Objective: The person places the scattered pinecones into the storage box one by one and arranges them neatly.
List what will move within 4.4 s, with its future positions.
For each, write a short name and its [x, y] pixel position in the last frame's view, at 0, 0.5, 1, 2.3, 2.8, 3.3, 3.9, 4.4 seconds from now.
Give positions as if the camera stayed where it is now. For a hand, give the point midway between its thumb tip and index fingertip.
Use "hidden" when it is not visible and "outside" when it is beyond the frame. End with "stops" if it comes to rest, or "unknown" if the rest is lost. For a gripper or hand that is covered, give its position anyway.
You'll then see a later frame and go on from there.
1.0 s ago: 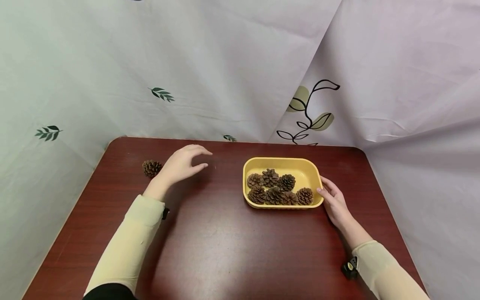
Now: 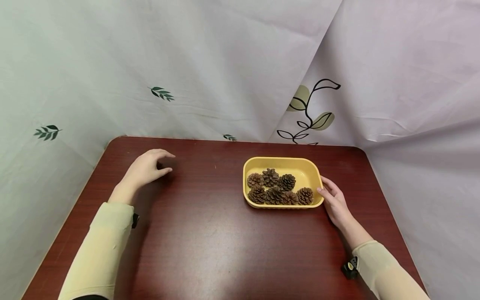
brown pinecone: [155, 168] [156, 167] [155, 168] [177, 163] [194, 162] [214, 159] [244, 157] [272, 163]
left hand: [166, 164] [156, 167] [155, 169] [176, 164] [194, 162] [216, 159] [248, 158] [276, 163]

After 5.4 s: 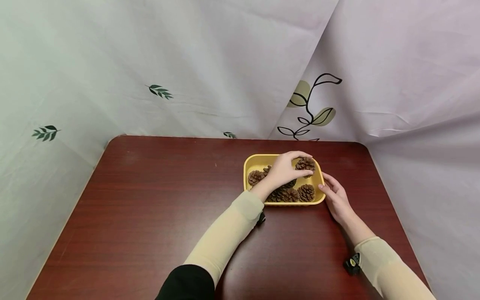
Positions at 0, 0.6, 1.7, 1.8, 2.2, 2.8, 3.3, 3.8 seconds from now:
brown pinecone: [305, 165] [306, 169] [304, 174] stops
left hand: [311, 165] [313, 171] [308, 175] [308, 175] [307, 174] [307, 174] [308, 170] [298, 166]

